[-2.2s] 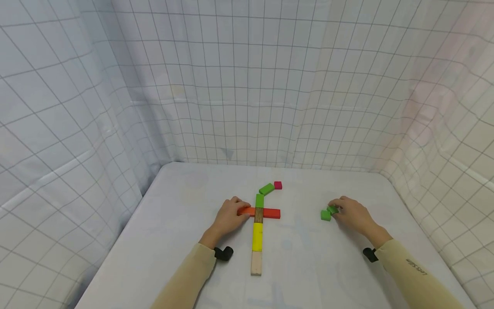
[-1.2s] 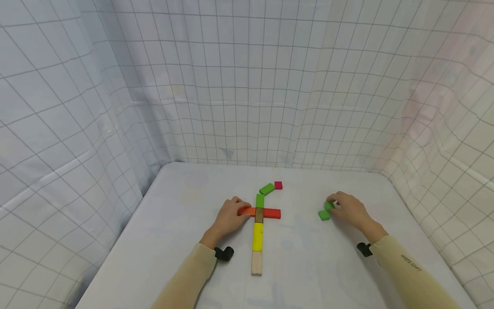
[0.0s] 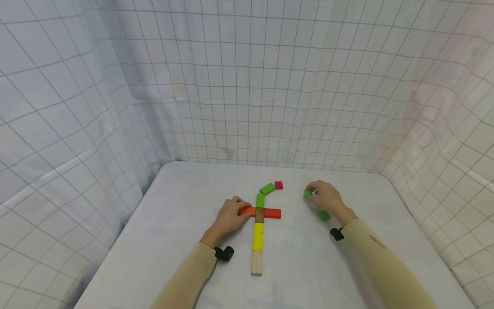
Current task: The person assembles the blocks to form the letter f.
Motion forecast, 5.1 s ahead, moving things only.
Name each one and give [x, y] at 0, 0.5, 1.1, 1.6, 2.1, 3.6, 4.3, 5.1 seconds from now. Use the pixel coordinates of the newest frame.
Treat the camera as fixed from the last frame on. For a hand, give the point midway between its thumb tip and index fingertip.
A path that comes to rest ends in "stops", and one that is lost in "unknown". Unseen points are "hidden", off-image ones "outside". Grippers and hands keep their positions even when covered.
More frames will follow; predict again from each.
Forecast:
small green cube: [307, 194] [300, 189] [292, 186] [288, 185] stops
right hand: [299, 194] [290, 190] [282, 187] [279, 187] [278, 187] [283, 184] [295, 190] [309, 206]

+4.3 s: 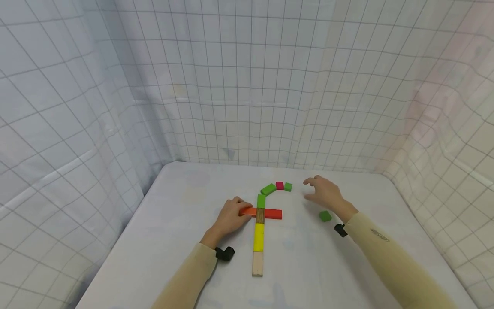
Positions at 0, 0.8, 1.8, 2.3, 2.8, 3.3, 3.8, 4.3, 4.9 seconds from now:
small green cube: [326, 216] [326, 216] [325, 216] [325, 215] [325, 214] [324, 212] [320, 207] [315, 200] [309, 194]
right hand: [296, 190] [311, 207] [316, 217] [315, 216] [315, 216] [314, 213] [311, 208] [305, 201] [300, 196]

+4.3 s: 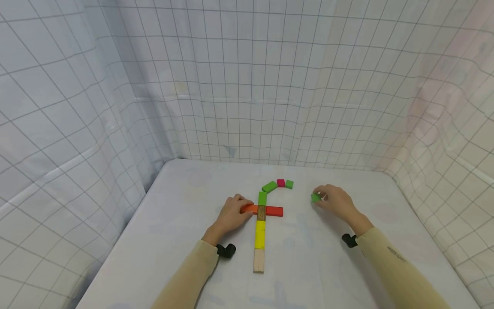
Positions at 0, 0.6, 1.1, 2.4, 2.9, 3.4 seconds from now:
small green cube: [316, 197] [310, 192] [304, 191] [298, 187] stops
right hand: [306, 199] [301, 193] [296, 193] [291, 189] stops

